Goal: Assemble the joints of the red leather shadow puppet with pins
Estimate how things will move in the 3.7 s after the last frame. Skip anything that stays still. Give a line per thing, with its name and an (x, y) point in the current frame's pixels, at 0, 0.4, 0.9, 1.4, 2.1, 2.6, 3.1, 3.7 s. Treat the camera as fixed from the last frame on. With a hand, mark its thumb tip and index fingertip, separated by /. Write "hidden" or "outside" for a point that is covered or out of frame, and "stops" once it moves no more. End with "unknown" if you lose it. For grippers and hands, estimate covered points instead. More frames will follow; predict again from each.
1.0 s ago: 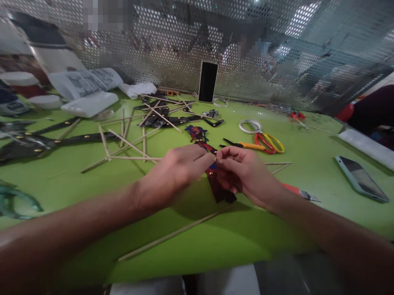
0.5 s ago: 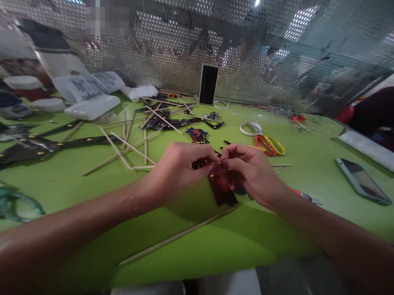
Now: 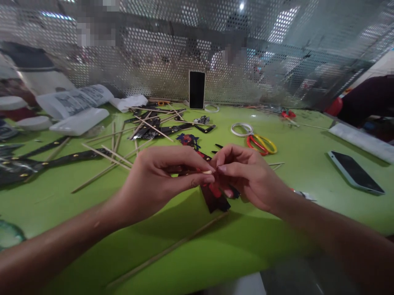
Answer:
orange-handled black pliers: (219, 148) (219, 148) (219, 148) (235, 153) (233, 171) (231, 172) (231, 173) (231, 177)
thin bamboo stick: (182, 173) (181, 171) (178, 175) (161, 166) (166, 169) (167, 171) (168, 173) (176, 173)
left hand: (212, 177)/(212, 177) (207, 170)/(209, 174) (199, 177)/(207, 183) (193, 164)/(194, 169) (194, 170)/(198, 175) (195, 172)/(198, 177) (193, 175)/(197, 181) (203, 177)/(205, 179)
right hand: (218, 169)/(223, 167) (211, 171)/(216, 170) (213, 182)/(212, 185) (233, 163)/(234, 148) (230, 179)/(227, 158) (231, 181)/(224, 158) (233, 172)/(229, 161) (230, 171)/(226, 160)

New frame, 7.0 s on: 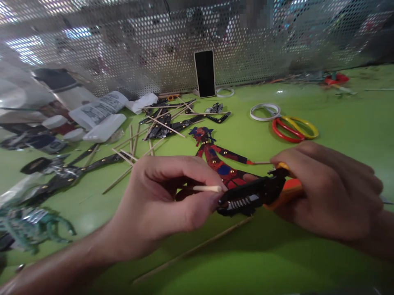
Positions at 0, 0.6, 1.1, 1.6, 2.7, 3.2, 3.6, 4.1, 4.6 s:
orange-handled black pliers: (272, 188) hidden hidden hidden (249, 170) (257, 169) (255, 173) (252, 171) (254, 170)
thin bamboo stick: (196, 188) (195, 190) (196, 191) (196, 192) (170, 169) (188, 176) (188, 179) (184, 177) (184, 177)
left hand: (236, 207)/(228, 198) (225, 197)/(227, 202) (225, 199)/(227, 206) (228, 204)/(228, 204) (211, 165)/(209, 168) (212, 170)/(220, 188) (210, 170)/(216, 189) (208, 167)/(212, 187) (208, 164)/(211, 188)

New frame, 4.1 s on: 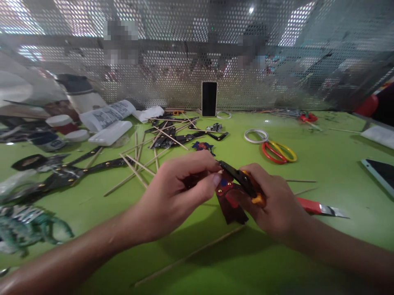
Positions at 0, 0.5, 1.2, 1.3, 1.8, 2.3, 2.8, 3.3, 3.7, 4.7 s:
orange-handled black pliers: (247, 183) (248, 182) (248, 175) (249, 174) (244, 174) (243, 173) (243, 173) (241, 175) stops
thin bamboo stick: (200, 182) (201, 182) (201, 180) (201, 179) (196, 178) (194, 179) (178, 206) (176, 199) (179, 195) (178, 191)
left hand: (220, 175)/(220, 191) (220, 173)/(220, 191) (218, 173)/(214, 177) (216, 171)/(217, 177) (216, 169)/(212, 175) (215, 165)/(219, 174) (222, 163)/(227, 174) (224, 165)/(217, 170) (219, 168)/(208, 172) (220, 166)/(219, 175)
right hand: (229, 192)/(239, 186) (230, 189)/(241, 183) (240, 178)/(246, 172) (242, 177)/(249, 171) (237, 179)/(244, 178) (237, 178)/(244, 178) (237, 180)/(241, 176) (234, 182)/(240, 181) (231, 182)/(237, 183) (238, 185)/(240, 181)

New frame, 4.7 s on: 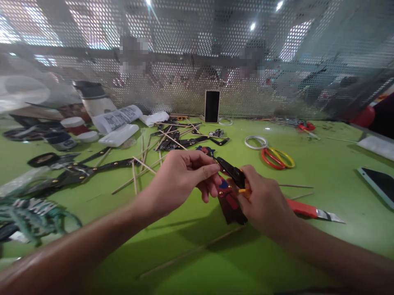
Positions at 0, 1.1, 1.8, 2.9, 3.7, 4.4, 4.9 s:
orange-handled black pliers: (239, 178) (230, 174) (229, 176) (233, 174) (232, 174) (234, 175) (237, 176)
thin bamboo stick: (183, 188) (172, 188) (173, 183) (175, 180) (175, 178) (175, 176) (177, 180)
left hand: (222, 167)/(220, 175) (213, 158)/(210, 167) (216, 163)/(210, 167) (213, 165)/(213, 170) (209, 163)/(207, 177) (209, 162)/(203, 176) (212, 166)/(204, 182)
right hand: (238, 187)/(240, 183) (229, 185)/(227, 178) (233, 187)/(228, 181) (236, 185)/(232, 180) (236, 184)/(233, 180) (235, 184)/(234, 179) (241, 187)/(237, 177)

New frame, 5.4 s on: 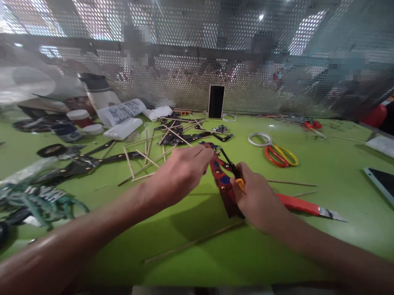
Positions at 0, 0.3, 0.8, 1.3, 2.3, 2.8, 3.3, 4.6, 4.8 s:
thin bamboo stick: (175, 167) (179, 170) (178, 171) (177, 172) (174, 184) (161, 175) (174, 183) (161, 190) (167, 183)
left hand: (210, 158)/(206, 171) (220, 156)/(205, 173) (217, 158)/(204, 176) (219, 159)/(205, 177) (217, 160)/(209, 177) (203, 162)/(206, 168) (217, 159)/(209, 175) (198, 166)/(205, 173) (211, 158)/(202, 176)
right hand: (235, 183)/(233, 179) (239, 183)/(235, 175) (240, 184)/(235, 177) (237, 185)/(235, 178) (239, 185)/(234, 177) (237, 187)/(233, 181) (243, 183)/(237, 175) (239, 187)/(233, 180) (239, 185)/(233, 179)

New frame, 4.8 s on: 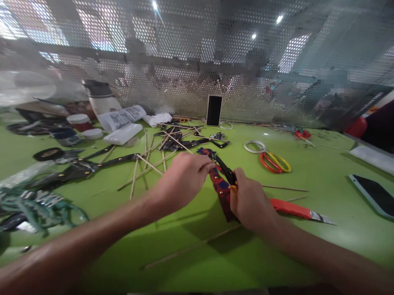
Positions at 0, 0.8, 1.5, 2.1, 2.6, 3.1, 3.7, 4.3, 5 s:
thin bamboo stick: (169, 187) (166, 182) (158, 191) (173, 196) (171, 190) (160, 186) (175, 180) (174, 183) (175, 179)
left hand: (211, 164)/(202, 181) (207, 166)/(205, 179) (197, 171)/(204, 174) (220, 164)/(217, 178) (213, 167)/(209, 181) (202, 167)/(204, 173) (217, 168)/(215, 180) (209, 167)/(207, 183) (212, 162)/(204, 176)

